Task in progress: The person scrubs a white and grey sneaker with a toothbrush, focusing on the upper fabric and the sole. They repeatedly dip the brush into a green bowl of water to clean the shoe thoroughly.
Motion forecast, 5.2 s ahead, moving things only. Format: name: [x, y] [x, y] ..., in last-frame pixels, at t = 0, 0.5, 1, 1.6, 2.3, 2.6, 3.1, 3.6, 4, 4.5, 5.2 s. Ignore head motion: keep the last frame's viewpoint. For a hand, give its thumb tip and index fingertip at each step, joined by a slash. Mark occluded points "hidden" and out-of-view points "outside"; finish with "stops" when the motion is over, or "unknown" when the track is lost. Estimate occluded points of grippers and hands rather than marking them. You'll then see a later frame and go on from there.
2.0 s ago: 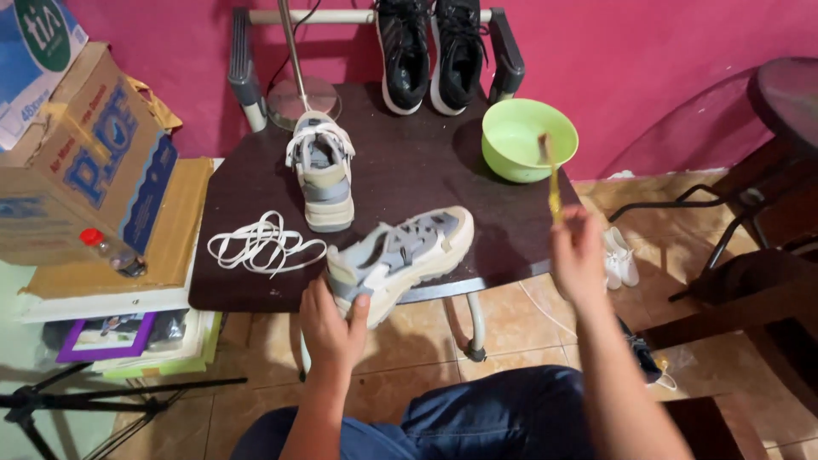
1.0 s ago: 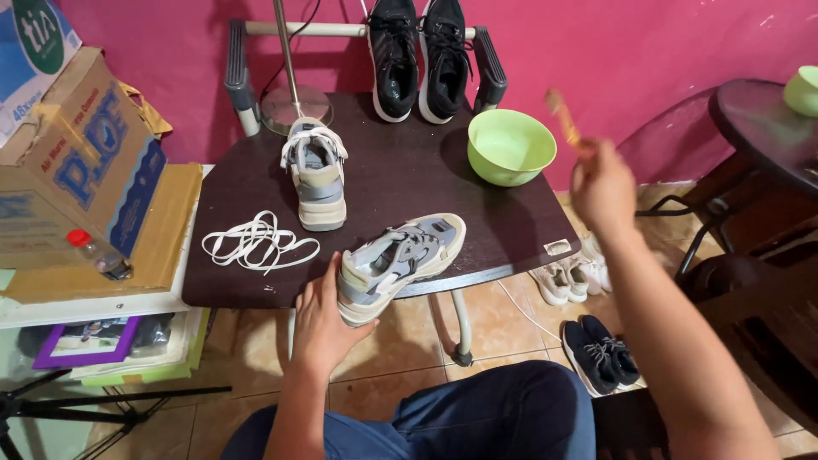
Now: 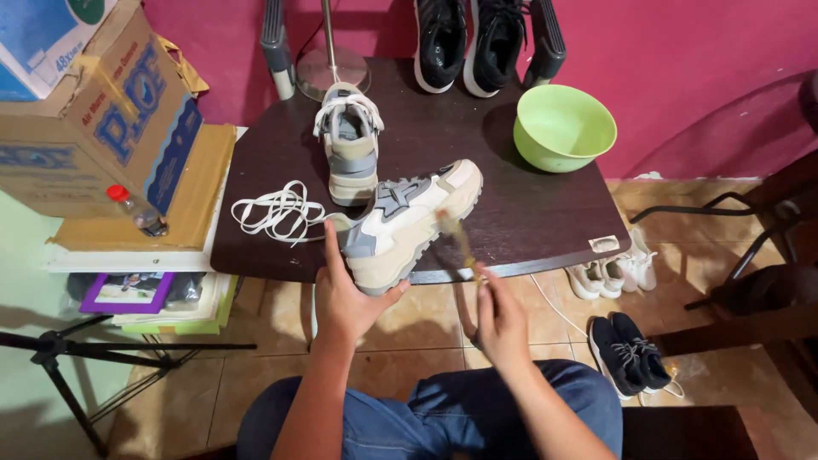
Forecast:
yellow toothbrush: [463, 245] [453, 246] [400, 269] [423, 240] [418, 235] [418, 268] [435, 283] [456, 250] [438, 263] [431, 286] [459, 249]
right hand: [483, 288]/[479, 266] [480, 285]/[471, 264] [439, 308]/[426, 288] [448, 276]/[436, 259] [458, 275]/[445, 252] [451, 295]/[434, 277] [460, 308]/[442, 293] [478, 292]/[472, 287] [466, 302]/[461, 289] [459, 323]/[451, 304] [484, 285]/[478, 267]

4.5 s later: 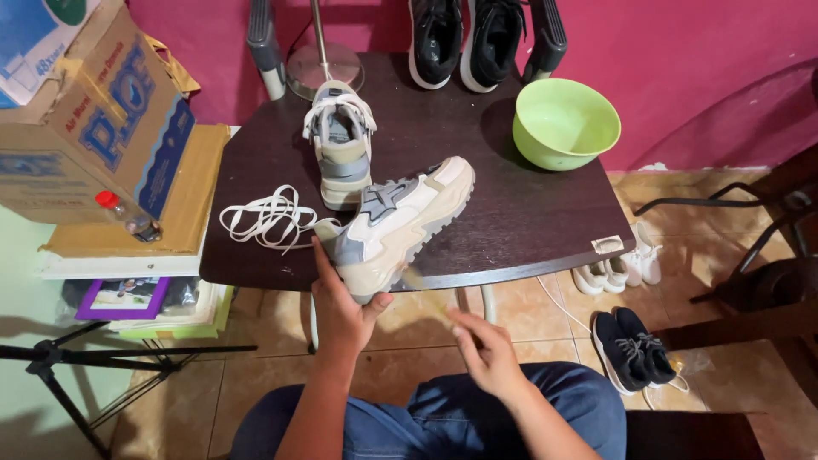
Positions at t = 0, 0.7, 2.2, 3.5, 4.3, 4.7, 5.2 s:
yellow toothbrush: [428, 294] [457, 255] [438, 271] [433, 296] [417, 311] [432, 289] [421, 273]
left hand: [389, 296]/[312, 241] [395, 316]/[316, 244] [393, 302]/[316, 244] [401, 317]/[323, 246] stops
right hand: [458, 331]/[449, 312] [483, 292]/[477, 274] [468, 310]/[457, 290] [471, 337]/[460, 318] [462, 341]/[448, 325] [466, 330]/[456, 308] [454, 317]/[445, 297]

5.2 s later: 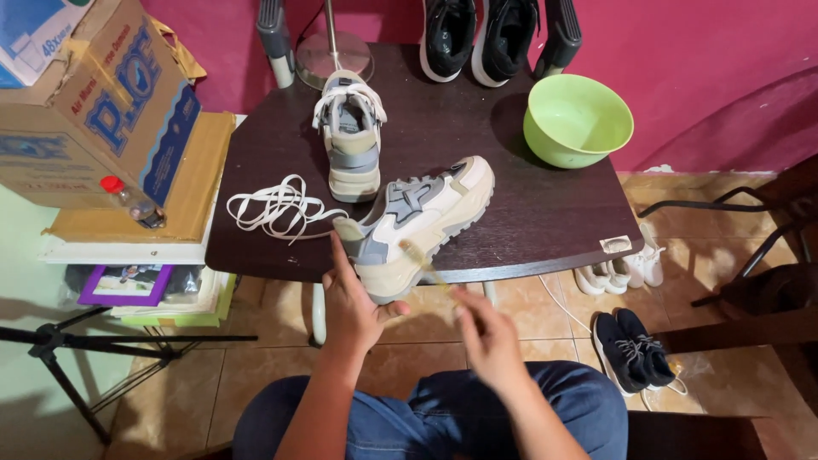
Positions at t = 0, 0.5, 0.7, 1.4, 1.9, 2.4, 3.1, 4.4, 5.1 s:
unlaced white and grey sneaker: [417, 226] [427, 236] [427, 236] [444, 248] [449, 264] [473, 249] [526, 258] [469, 287] [463, 290]
yellow toothbrush: [428, 268] [434, 266] [436, 258] [438, 322] [494, 288] [513, 260] [593, 300] [481, 342] [471, 332]
left hand: [408, 311]/[330, 237] [425, 322]/[347, 242] [430, 330]/[352, 243] [426, 329]/[373, 244] [443, 326]/[384, 254] [447, 303]/[425, 211] [502, 312]/[489, 225] [457, 342]/[415, 281] [458, 352]/[408, 287]
right hand: [461, 313]/[451, 293] [461, 308]/[455, 288] [463, 299]/[458, 281] [475, 337]/[464, 324] [536, 309]/[532, 295] [554, 293]/[544, 271] [630, 349]/[614, 327] [501, 384]/[497, 355] [495, 365]/[484, 344]

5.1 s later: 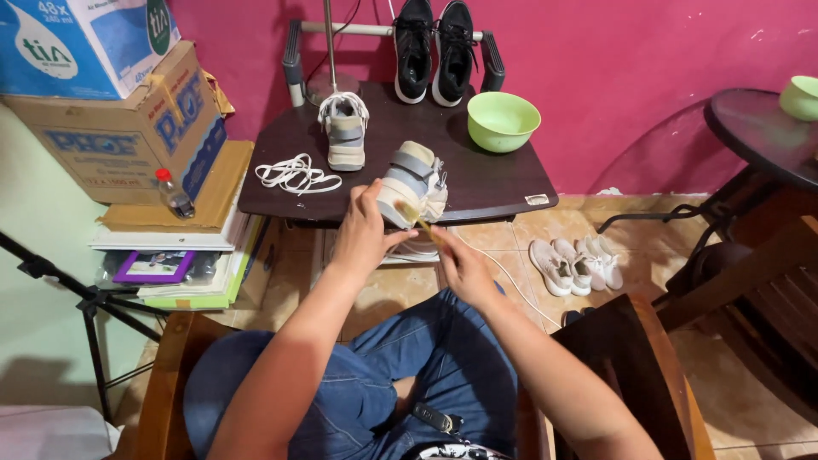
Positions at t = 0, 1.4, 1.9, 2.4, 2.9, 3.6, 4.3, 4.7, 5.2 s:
yellow toothbrush: [422, 224] [432, 236] [418, 239] [419, 239] [410, 229] [422, 227] [437, 228] [434, 238] [425, 225]
left hand: [413, 236]/[377, 180] [414, 239]/[382, 188] [415, 233]/[374, 186] [417, 237]/[379, 188] [415, 240]/[377, 188] [416, 239]/[384, 191] [408, 243]/[381, 194] [409, 246]/[379, 196] [404, 245]/[373, 190]
right hand: [441, 251]/[430, 229] [466, 271]/[449, 249] [458, 270]/[439, 247] [440, 263]/[430, 242] [434, 260]/[424, 239] [441, 259]/[432, 237] [452, 263]/[447, 240] [442, 271]/[440, 246] [440, 261]/[435, 241]

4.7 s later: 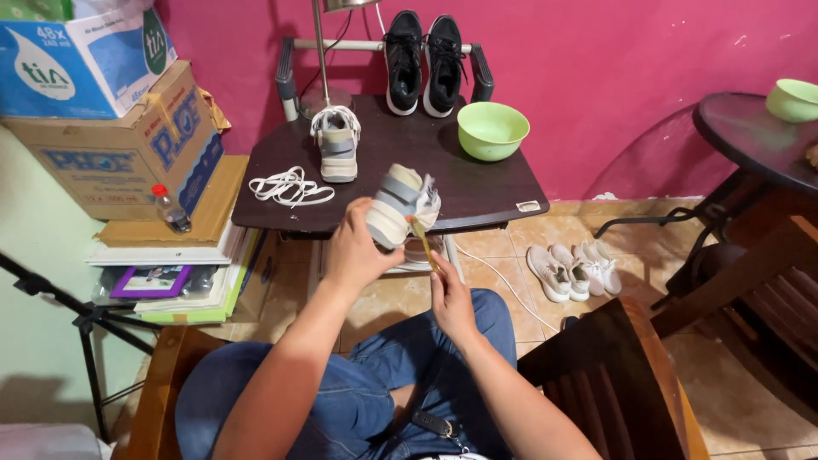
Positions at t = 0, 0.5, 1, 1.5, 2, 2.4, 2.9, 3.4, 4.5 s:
unlaced white and grey sneaker: [403, 204] [396, 205] [401, 213] [403, 215] [398, 211] [393, 210] [382, 209] [362, 203] [368, 205]
yellow toothbrush: [426, 244] [416, 231] [432, 210] [419, 216] [417, 246] [414, 234] [423, 235] [383, 252] [402, 234]
left hand: [400, 253]/[369, 204] [395, 252]/[363, 198] [393, 258]/[382, 192] [392, 260]/[384, 201] [398, 256]/[366, 185] [400, 254]/[353, 186] [385, 251]/[328, 194] [361, 245]/[303, 214] [372, 248]/[309, 208]
right hand: [434, 277]/[431, 252] [432, 267]/[426, 247] [446, 237]/[442, 218] [445, 242]/[433, 223] [433, 269]/[425, 253] [427, 264]/[421, 246] [433, 265]/[429, 248] [407, 276]/[398, 259] [416, 252]/[408, 234]

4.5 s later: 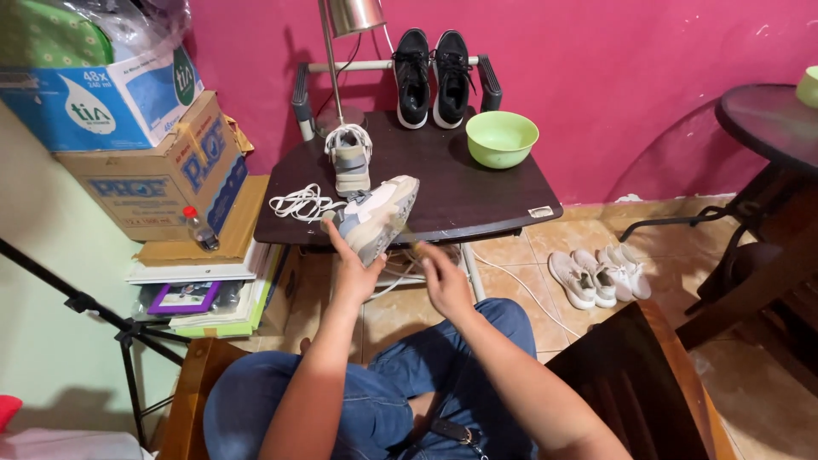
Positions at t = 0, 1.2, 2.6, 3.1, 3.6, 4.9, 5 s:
unlaced white and grey sneaker: [378, 216] [382, 223] [448, 336] [453, 350] [456, 346] [455, 354] [451, 361]
yellow toothbrush: [412, 243] [430, 226] [507, 300] [505, 304] [482, 311] [474, 321] [464, 330]
left hand: [383, 257]/[323, 221] [391, 259]/[329, 233] [479, 402]/[415, 289] [481, 402]/[432, 309] [465, 381]/[423, 302] [468, 402]/[435, 314] [474, 407]/[442, 316]
right hand: [425, 260]/[417, 243] [446, 248]/[442, 236] [455, 400]/[505, 328] [472, 408]/[508, 325] [511, 338]/[509, 336] [526, 348]/[503, 327] [519, 358]/[494, 342]

